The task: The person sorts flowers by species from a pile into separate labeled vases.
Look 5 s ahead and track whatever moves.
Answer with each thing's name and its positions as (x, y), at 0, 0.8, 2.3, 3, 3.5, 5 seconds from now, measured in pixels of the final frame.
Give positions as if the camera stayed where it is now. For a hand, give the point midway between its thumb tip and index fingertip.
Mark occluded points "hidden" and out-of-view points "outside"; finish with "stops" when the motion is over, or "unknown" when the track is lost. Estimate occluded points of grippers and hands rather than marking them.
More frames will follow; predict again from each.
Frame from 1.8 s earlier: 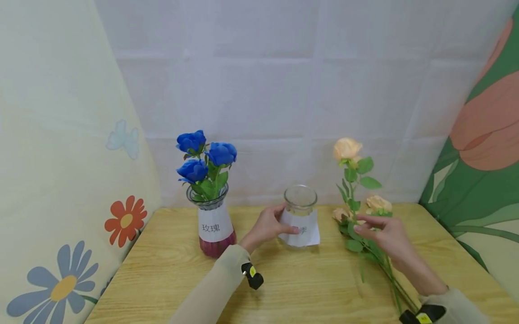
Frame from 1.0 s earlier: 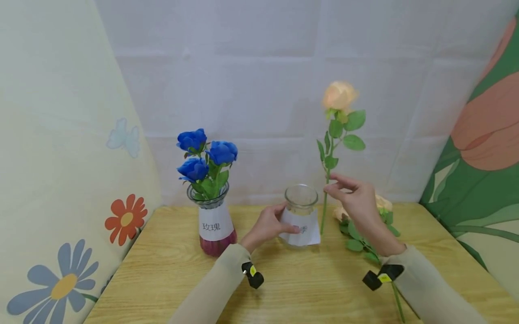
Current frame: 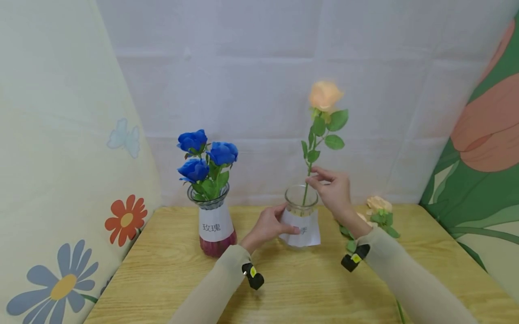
peach rose with broad leaves: (312, 155) (301, 169) (289, 179) stops
peach rose with green stem: (378, 247) (378, 247) (378, 247) (378, 247) (378, 249) (367, 220)
right hand: (299, 173) (292, 187) (380, 239) (374, 261) (370, 263) (356, 220)

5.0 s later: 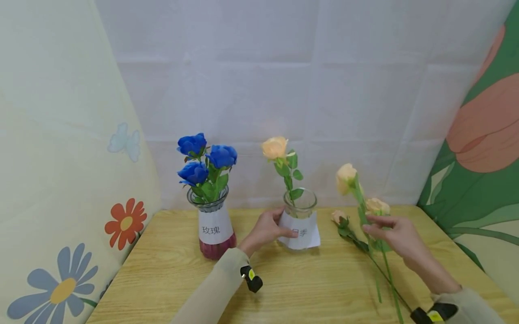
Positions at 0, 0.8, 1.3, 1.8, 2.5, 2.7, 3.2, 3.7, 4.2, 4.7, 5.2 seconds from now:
peach rose with green stem: (365, 221) (342, 180) (335, 152) (316, 155) (300, 177) (294, 183) stops
right hand: (354, 221) (333, 182) (327, 149) (308, 154) (291, 184) (292, 189) (334, 210) (370, 243) (363, 252) stops

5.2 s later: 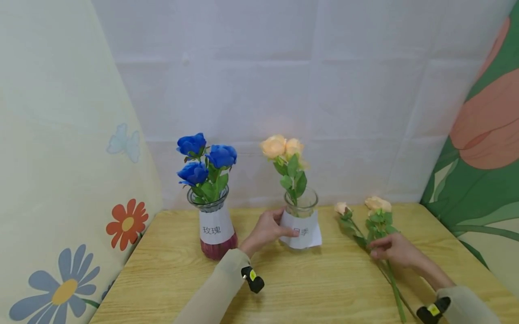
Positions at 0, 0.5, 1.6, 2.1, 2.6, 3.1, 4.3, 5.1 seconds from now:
small peach rose with dark stem: (366, 245) (373, 229) (353, 195) (346, 158) (340, 139) (321, 152) (297, 187) (297, 187)
right hand: (361, 250) (364, 235) (342, 202) (332, 168) (326, 145) (309, 157) (324, 197) (382, 245)

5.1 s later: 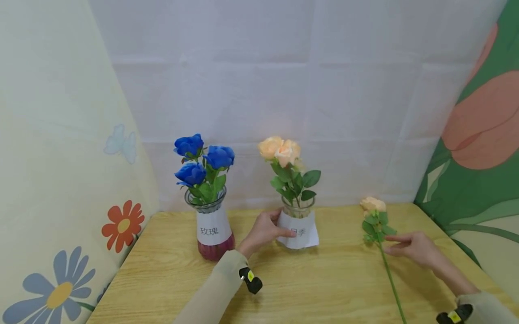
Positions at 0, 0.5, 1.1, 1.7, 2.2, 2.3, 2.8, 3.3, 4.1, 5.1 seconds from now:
peach rose with long green stem: (380, 248) (380, 248) (385, 247) (382, 246) (374, 220) (371, 210) (355, 169) (352, 128) (312, 160) (319, 178)
right hand: (377, 245) (375, 251) (370, 250) (372, 248) (362, 223) (359, 216) (341, 179) (332, 145) (299, 170) (317, 196)

